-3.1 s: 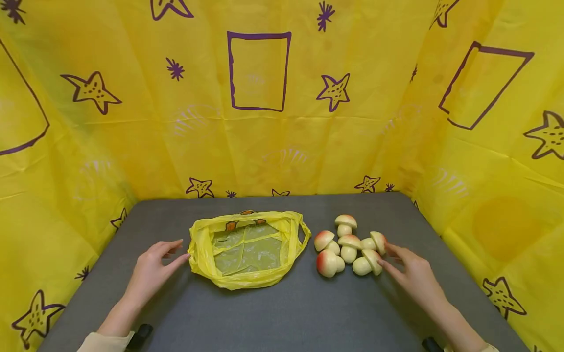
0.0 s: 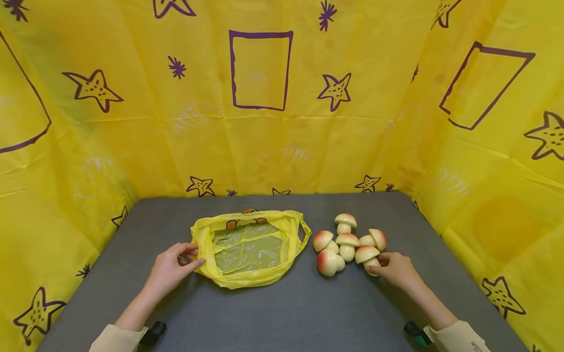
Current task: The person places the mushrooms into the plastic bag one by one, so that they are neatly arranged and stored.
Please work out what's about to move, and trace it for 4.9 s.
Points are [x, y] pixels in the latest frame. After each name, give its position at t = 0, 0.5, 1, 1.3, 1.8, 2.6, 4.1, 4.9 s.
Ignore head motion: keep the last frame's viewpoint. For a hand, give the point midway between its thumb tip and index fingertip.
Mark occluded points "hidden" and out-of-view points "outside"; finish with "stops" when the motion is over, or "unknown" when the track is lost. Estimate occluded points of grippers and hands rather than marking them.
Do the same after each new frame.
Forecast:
cream toy mushroom with red-tipped cap: [368, 259] [369, 260] [370, 256] [368, 254] [363, 244] [344, 235] [300, 226] [280, 223]
right hand: [370, 269] [371, 271] [370, 265] [370, 267] [363, 257] [344, 246] [297, 236] [277, 233]

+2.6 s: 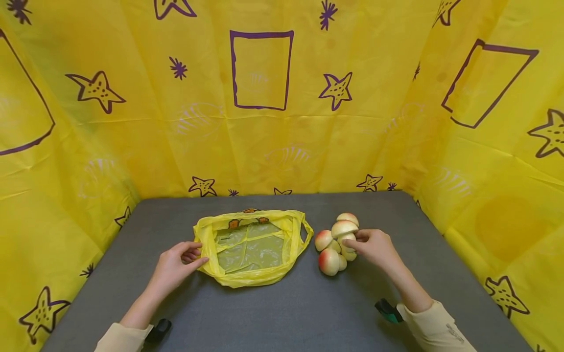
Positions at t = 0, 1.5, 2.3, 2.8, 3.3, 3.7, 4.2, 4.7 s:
cream toy mushroom with red-tipped cap: [345, 235] [302, 225] [282, 222] [273, 221] [261, 219] [251, 221] [242, 225] [238, 229]
right hand: [346, 246] [299, 236] [279, 233] [269, 230] [259, 228] [249, 228] [239, 229] [236, 234]

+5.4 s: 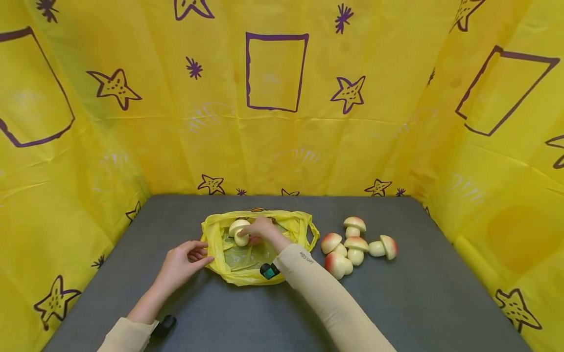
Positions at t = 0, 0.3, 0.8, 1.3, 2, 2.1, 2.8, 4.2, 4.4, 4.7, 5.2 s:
right hand: [240, 234] [239, 237] [237, 240] [242, 237] [258, 225] [260, 224] [296, 223] [342, 236] [343, 241] [345, 247] [344, 257]

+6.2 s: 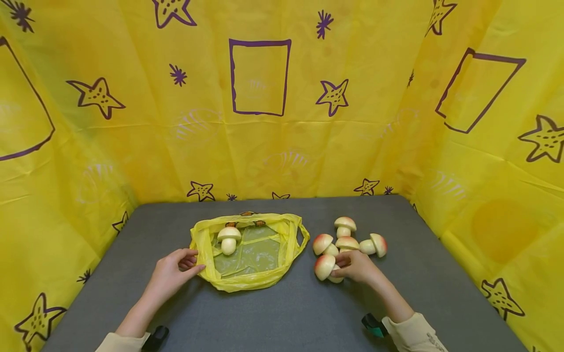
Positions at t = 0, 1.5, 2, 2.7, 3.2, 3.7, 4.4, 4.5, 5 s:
cream toy mushroom with red-tipped cap: [328, 269] [327, 265] [325, 259] [316, 251] [309, 244] [300, 239] [280, 234] [277, 234] [264, 232]
right hand: [329, 272] [333, 274] [330, 269] [321, 262] [310, 253] [299, 246] [278, 242] [275, 241] [263, 238]

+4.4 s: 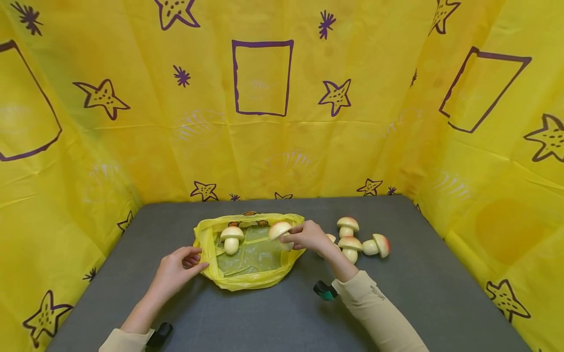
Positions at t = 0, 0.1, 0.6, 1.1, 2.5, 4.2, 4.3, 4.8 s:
cream toy mushroom with red-tipped cap: [282, 234] [279, 234] [267, 232] [259, 230] [255, 234] stops
right hand: [280, 241] [277, 240] [265, 237] [257, 235] [254, 236] [263, 237] [266, 233] [279, 226]

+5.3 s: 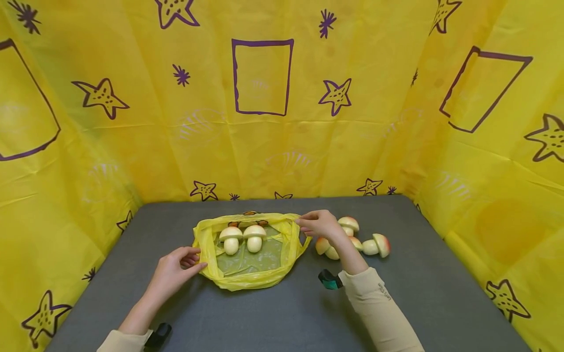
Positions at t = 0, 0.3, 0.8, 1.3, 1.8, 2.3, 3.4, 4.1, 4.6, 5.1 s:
right hand: [295, 222] [305, 221] [321, 222] [336, 225] [352, 231] [360, 240] [356, 258] [348, 260] stops

